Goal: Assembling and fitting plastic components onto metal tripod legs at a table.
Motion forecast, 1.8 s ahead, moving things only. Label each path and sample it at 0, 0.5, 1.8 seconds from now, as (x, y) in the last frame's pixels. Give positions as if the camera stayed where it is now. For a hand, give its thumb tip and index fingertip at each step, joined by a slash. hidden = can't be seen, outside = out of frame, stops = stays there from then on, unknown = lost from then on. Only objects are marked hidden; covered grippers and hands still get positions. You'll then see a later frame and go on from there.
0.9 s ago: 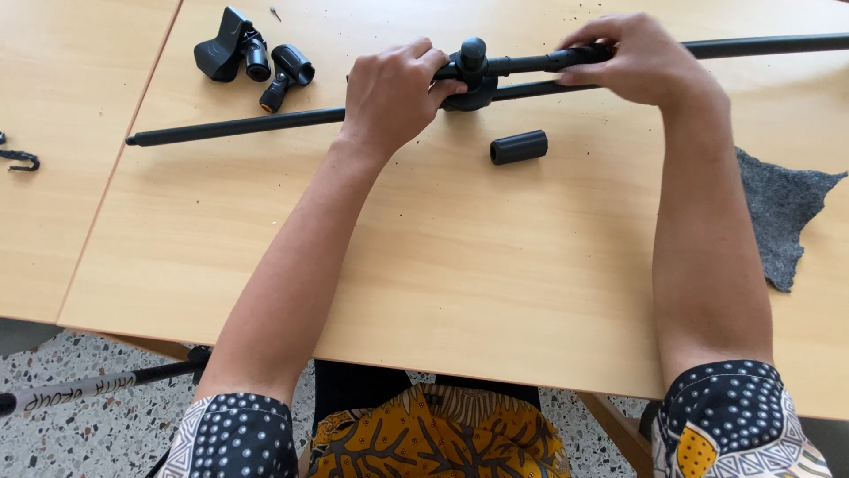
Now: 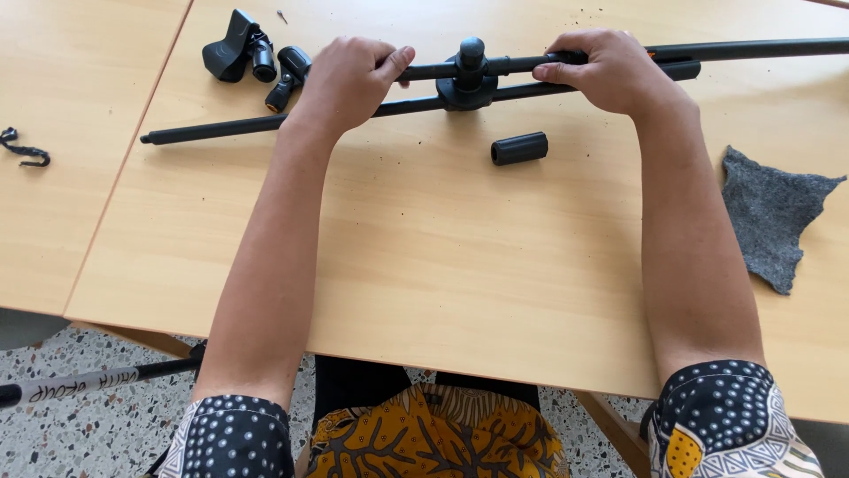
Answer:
left hand: (412, 49)/(398, 79) (476, 80)/(456, 54) (468, 80)/(446, 63)
right hand: (536, 70)/(549, 79) (541, 70)/(535, 63) (463, 51)/(471, 43)

